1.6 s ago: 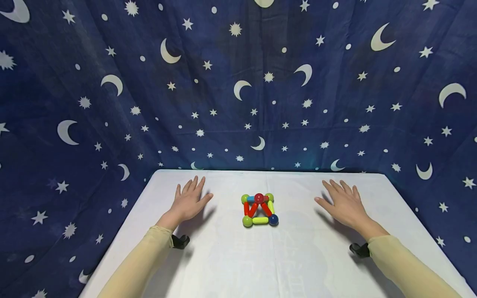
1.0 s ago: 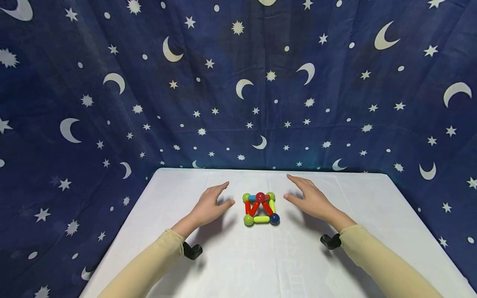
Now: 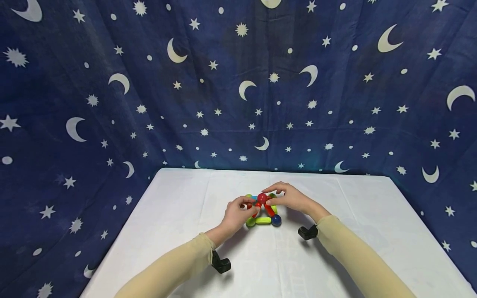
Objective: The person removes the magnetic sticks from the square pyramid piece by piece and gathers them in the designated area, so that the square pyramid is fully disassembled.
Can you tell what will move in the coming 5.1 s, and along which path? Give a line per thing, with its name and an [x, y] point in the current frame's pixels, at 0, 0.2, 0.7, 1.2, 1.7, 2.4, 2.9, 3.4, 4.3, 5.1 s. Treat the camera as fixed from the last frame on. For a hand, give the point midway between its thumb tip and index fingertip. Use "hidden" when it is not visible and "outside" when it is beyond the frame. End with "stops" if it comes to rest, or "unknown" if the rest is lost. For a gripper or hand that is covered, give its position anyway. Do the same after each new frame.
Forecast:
red magnetic stick: [257, 207] [258, 206] [257, 205] [253, 205] [251, 203] [251, 203] [251, 203] [251, 203] [251, 203] [245, 206]
left hand: [259, 206] [261, 206] [262, 206] [259, 206] [256, 205] [257, 205] [256, 205] [256, 205] [257, 204] [250, 201]

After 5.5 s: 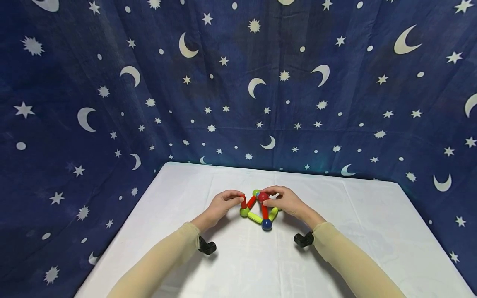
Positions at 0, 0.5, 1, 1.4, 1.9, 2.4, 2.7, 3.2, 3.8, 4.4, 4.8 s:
red magnetic stick: [243, 202] [244, 199] [248, 193] [254, 189] [255, 189] [260, 185] stops
left hand: [245, 198] [244, 202] [247, 204] [249, 198] [266, 204] [266, 203] [266, 203] [266, 203] [265, 202] [261, 200] [253, 204]

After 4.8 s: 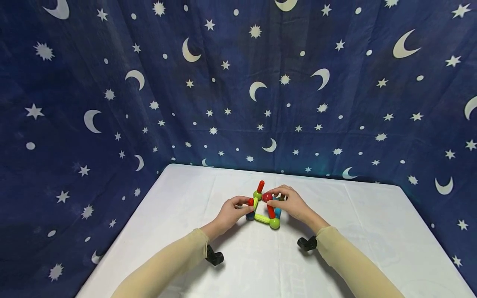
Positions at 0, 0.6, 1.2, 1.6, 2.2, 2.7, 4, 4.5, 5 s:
magnetic stick and ball structure: [266, 208] [266, 205] [265, 206] [266, 205] [266, 206] [266, 206] [265, 206] [260, 199] [258, 197]
red magnetic ball: [268, 198] [270, 199] [269, 200] [269, 199] [269, 199] [268, 199] [285, 197] [277, 200] [276, 200]
light blue magnetic stick: hidden hidden hidden hidden hidden hidden [281, 207] [267, 208] [267, 207]
red magnetic stick: [261, 187] [274, 186] [276, 187] [276, 187] [276, 187] [276, 187] [278, 189] [277, 193] [276, 193]
left hand: [254, 206] [248, 199] [267, 204] [268, 205] [268, 205] [267, 205] [255, 213] [260, 204] [275, 205]
right hand: [268, 199] [270, 200] [270, 200] [270, 200] [270, 200] [270, 201] [287, 199] [279, 205] [278, 203]

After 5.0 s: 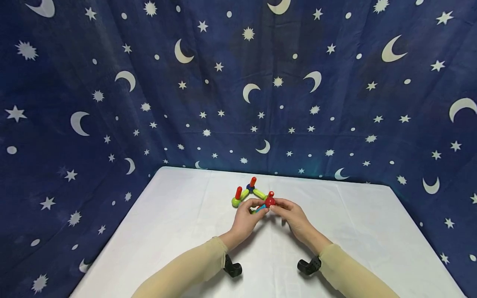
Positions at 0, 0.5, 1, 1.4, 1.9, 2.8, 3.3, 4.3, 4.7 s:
red magnetic ball: [270, 202] [269, 202] [269, 202] [287, 195] [302, 190] [299, 189] stops
left hand: [269, 207] [267, 207] [268, 207] [267, 207] [261, 206] [258, 206] [258, 206] [258, 208] [259, 211]
right hand: [272, 205] [271, 204] [272, 204] [290, 196] [305, 192] [301, 190] [301, 190] [304, 187] [294, 204]

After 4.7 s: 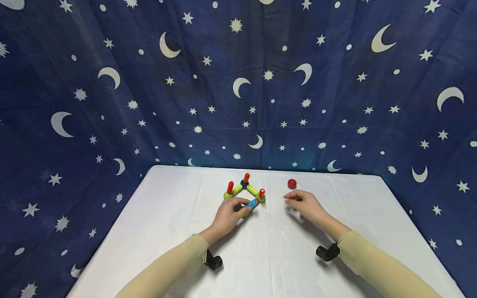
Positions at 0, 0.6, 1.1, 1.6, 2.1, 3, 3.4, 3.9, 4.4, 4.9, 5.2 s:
light blue magnetic stick: [252, 204] [265, 205] [266, 206] [266, 206] [266, 207] [266, 206] [266, 206] [276, 202] [294, 201] stops
left hand: [252, 207] [261, 211] [259, 212] [260, 213] [260, 213] [258, 214] [258, 214] [258, 214] [258, 214] [256, 216] [250, 221]
right hand: [287, 199] [265, 206] [266, 207] [268, 208] [268, 207] [267, 207] [267, 207] [278, 203] [296, 201] [291, 194] [264, 202]

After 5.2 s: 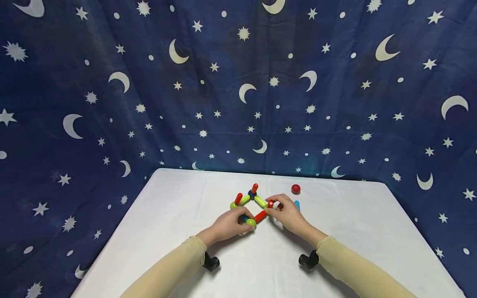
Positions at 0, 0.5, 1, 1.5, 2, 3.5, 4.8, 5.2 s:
magnetic stick and ball structure: [251, 208] [243, 204] [240, 200] stops
red magnetic stick: [270, 204] [266, 204] [261, 206] [261, 206] [260, 205] [308, 206] stops
left hand: [254, 226] [238, 216] [253, 211] stops
right hand: [268, 206] [267, 204] [263, 207] [263, 205] [262, 205] [310, 206] stops

